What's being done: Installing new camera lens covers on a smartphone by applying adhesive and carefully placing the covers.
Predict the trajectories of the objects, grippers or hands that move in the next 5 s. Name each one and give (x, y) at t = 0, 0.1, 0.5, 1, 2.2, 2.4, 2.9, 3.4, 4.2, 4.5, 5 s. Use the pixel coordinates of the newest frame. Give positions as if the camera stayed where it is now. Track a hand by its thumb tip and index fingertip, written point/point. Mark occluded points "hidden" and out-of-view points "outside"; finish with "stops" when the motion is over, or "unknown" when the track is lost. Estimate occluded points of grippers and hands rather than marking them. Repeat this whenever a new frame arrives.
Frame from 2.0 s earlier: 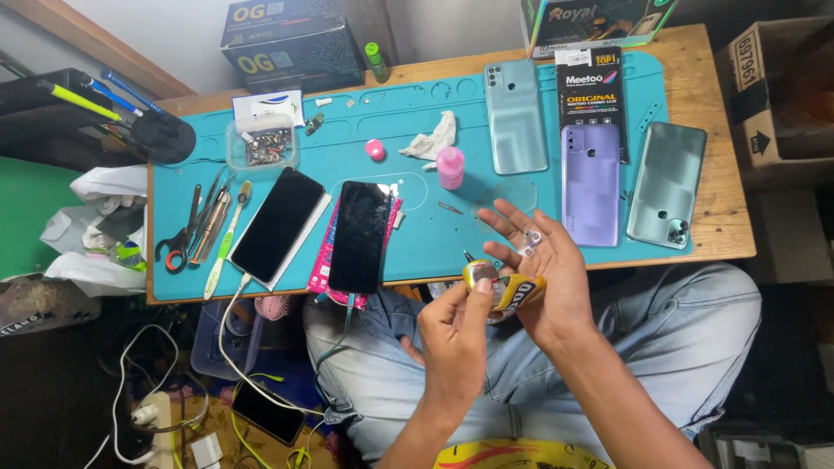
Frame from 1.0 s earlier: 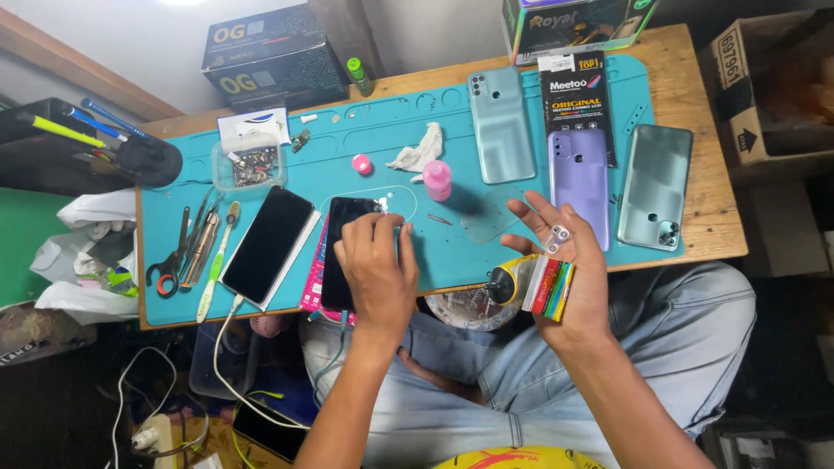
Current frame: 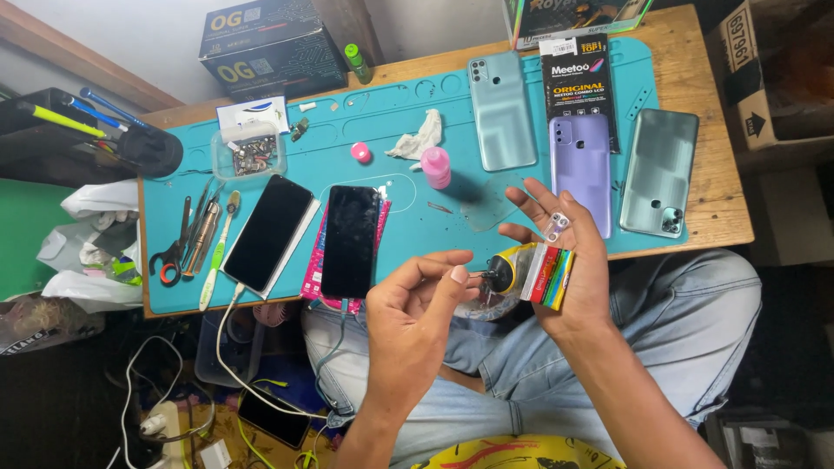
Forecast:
yellow glue tube: (530, 274) (531, 275) (530, 275) (530, 280) (273, 211) (149, 200) (160, 209) stops
small glue tube cap: (465, 275) (466, 276) (465, 273) (477, 280) (171, 243) (137, 239) (146, 240) (156, 243) stops
camera lens cover: (556, 227) (557, 226) (562, 227) (555, 229) (517, 232) (494, 237) (467, 250) (480, 275) (488, 289) (450, 292) (444, 285)
left hand: (461, 270)/(468, 281) (460, 270)/(467, 282) (463, 274)/(463, 280) (504, 291)/(468, 305) (235, 248)/(267, 273) (128, 238)/(166, 248) (154, 231)/(150, 253) (470, 295)/(481, 255) (488, 301)/(496, 274) (460, 306)/(456, 269) (445, 302)/(436, 269)
right hand: (563, 193)/(525, 184) (562, 194)/(525, 184) (568, 195)/(534, 180) (558, 196)/(524, 187) (528, 197)/(485, 198) (523, 191)/(454, 204) (496, 195)/(420, 219) (507, 222)/(461, 263) (534, 234)/(495, 204) (559, 178)/(620, 135) (552, 178)/(606, 160)

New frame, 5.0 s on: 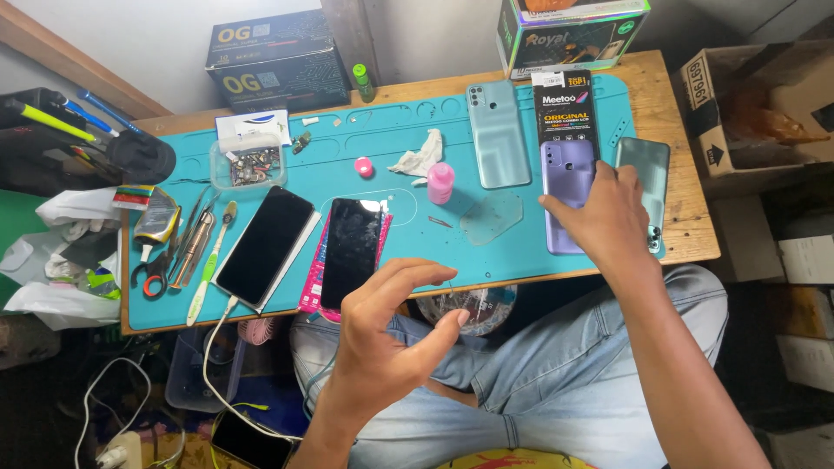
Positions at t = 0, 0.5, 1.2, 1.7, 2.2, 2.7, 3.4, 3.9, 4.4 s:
camera lens cover: (458, 294) (452, 287) (473, 267) (462, 249) (460, 251) (461, 255) (481, 271) (505, 288) (505, 286)
purple phone back cover: (568, 195) (564, 194) (517, 287) (511, 302) (511, 303) (511, 308) (519, 324) (539, 341) (534, 338)
left hand: (460, 310)/(452, 278) (456, 309)/(447, 270) (477, 290)/(461, 250) (465, 272)/(451, 234) (464, 274)/(450, 237) (469, 277)/(452, 236) (465, 279)/(465, 247) (492, 293)/(490, 265) (494, 295)/(490, 263)
right hand: (542, 199)/(589, 183) (567, 182)/(586, 157) (523, 267)/(543, 299) (513, 285)/(564, 329) (511, 287)/(515, 311) (513, 290)/(543, 327) (522, 287)/(518, 258) (514, 286)/(518, 266) (513, 286)/(517, 268)

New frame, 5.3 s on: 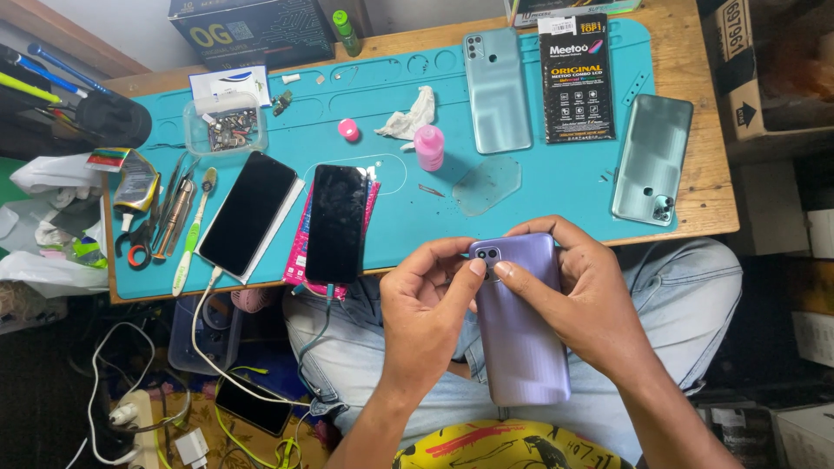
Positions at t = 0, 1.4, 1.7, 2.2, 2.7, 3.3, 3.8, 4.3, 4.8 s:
left hand: (479, 263)/(480, 249) (477, 262)/(480, 252) (477, 261)/(477, 258) (473, 255)/(472, 267) (473, 255)/(471, 268) (479, 264)/(482, 257) (485, 268)/(490, 249) (482, 269)/(492, 256) (477, 263)/(480, 264)

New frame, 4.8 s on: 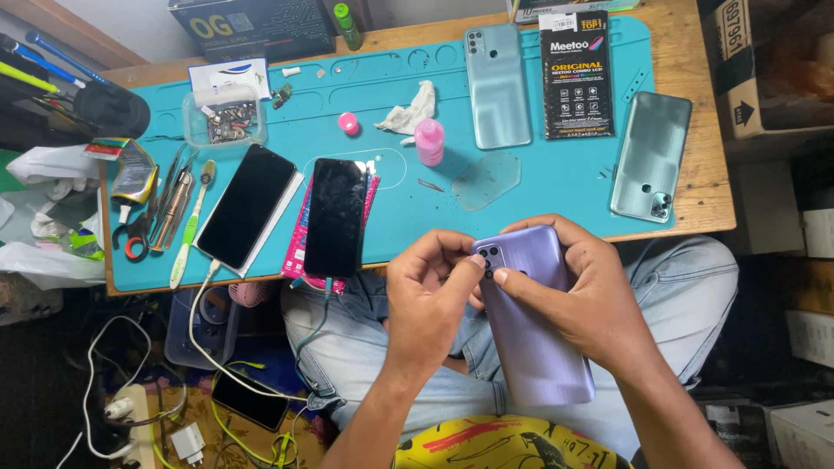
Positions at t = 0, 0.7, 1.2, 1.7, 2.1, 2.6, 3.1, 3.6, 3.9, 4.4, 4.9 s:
camera lens cover: (490, 261) (489, 264) (486, 247) (498, 208) (480, 215) (454, 208) (491, 176) (546, 166) (545, 164) (535, 166) (542, 166)
purple phone back cover: (533, 315) (533, 317) (522, 303) (508, 270) (494, 275) (474, 271) (514, 233) (562, 217) (563, 215) (554, 215) (560, 213)
pink bottle cap: (348, 122) (348, 122) (348, 122) (348, 122) (348, 122) (348, 122) (348, 122) (348, 122) (348, 121) (414, 118) (416, 141)
pink bottle: (429, 142) (429, 142) (429, 142) (429, 142) (429, 142) (429, 142) (429, 142) (429, 142) (429, 142) (429, 142) (435, 164)
left hand: (478, 257)/(481, 258) (477, 255)/(482, 260) (466, 238)/(478, 243) (478, 277)/(484, 267) (457, 289)/(468, 281) (421, 315)/(444, 302) (436, 263)/(445, 247) (416, 213)/(418, 203) (356, 134)/(340, 98) (420, 128)/(421, 102) (440, 166)/(434, 125)
right hand: (499, 272)/(503, 246) (498, 275)/(502, 249) (500, 268)/(495, 227) (506, 240)/(516, 212) (497, 269)/(518, 230) (477, 267)/(491, 226) (517, 222)/(533, 174) (565, 206)/(583, 161) (567, 209)/(595, 175) (556, 207)/(585, 181) (486, 249)/(527, 172)

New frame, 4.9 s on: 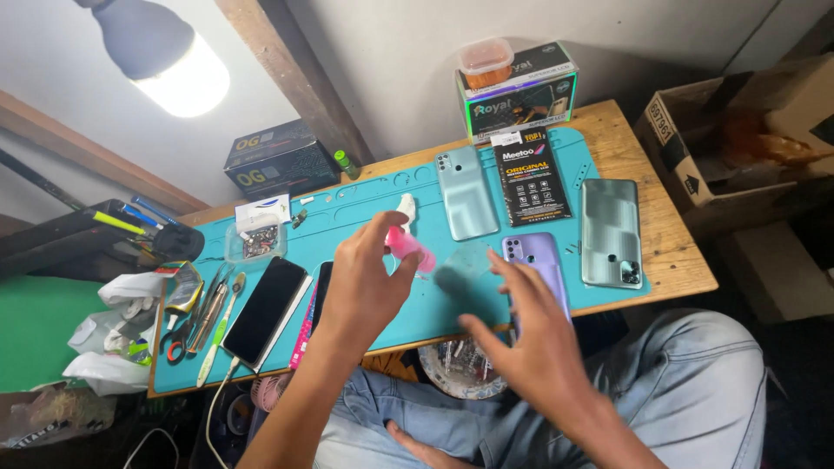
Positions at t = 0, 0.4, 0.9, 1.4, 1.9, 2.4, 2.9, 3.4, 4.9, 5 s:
pink bottle cap: (394, 236) (409, 281) (436, 289) (425, 332) (140, 201) (190, 182) (179, 185) stops
pink bottle: (413, 253) (432, 291) (450, 299) (462, 355) (176, 202) (219, 200) (202, 199) stops
left hand: (416, 254)/(408, 223) (413, 290)/(413, 262) (432, 278)/(398, 317) (453, 332)/(440, 337) (156, 199)/(149, 192) (188, 191)/(197, 187) (299, 214)/(301, 213) (448, 275)/(444, 265) (167, 300)/(170, 281) (204, 303)/(183, 279)
right hand: (463, 322)/(489, 251) (414, 309)/(411, 276) (427, 309)/(441, 286) (445, 392)/(472, 391) (432, 371)/(429, 325) (544, 372)/(530, 333) (560, 312)/(558, 307) (557, 325)/(555, 312) (456, 301)/(452, 285) (465, 301)/(459, 288)

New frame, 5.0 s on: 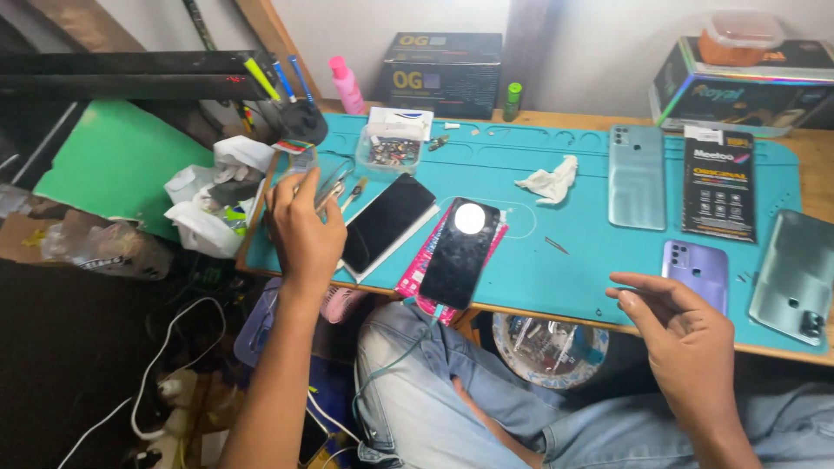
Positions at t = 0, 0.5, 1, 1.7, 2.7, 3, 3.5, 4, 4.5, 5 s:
crumpled white tissue: (550, 180) (550, 180) (550, 180) (550, 180) (560, 177) (556, 191) (530, 218) (576, 255) (610, 295) (614, 308)
left hand: (327, 200)/(316, 168) (533, 233)/(544, 245) (532, 230)/(536, 239) (523, 238)/(526, 248) (556, 200)/(565, 152) (516, 214)/(536, 215) (498, 238)/(526, 219) (542, 275)/(576, 254) (568, 308)/(612, 298) (586, 317)/(612, 314)
right hand: (623, 296)/(619, 280) (654, 330)/(648, 316) (685, 341)/(678, 328) (657, 344)/(655, 329) (651, 356)/(648, 337) (776, 347)/(769, 341) outside outside outside outside

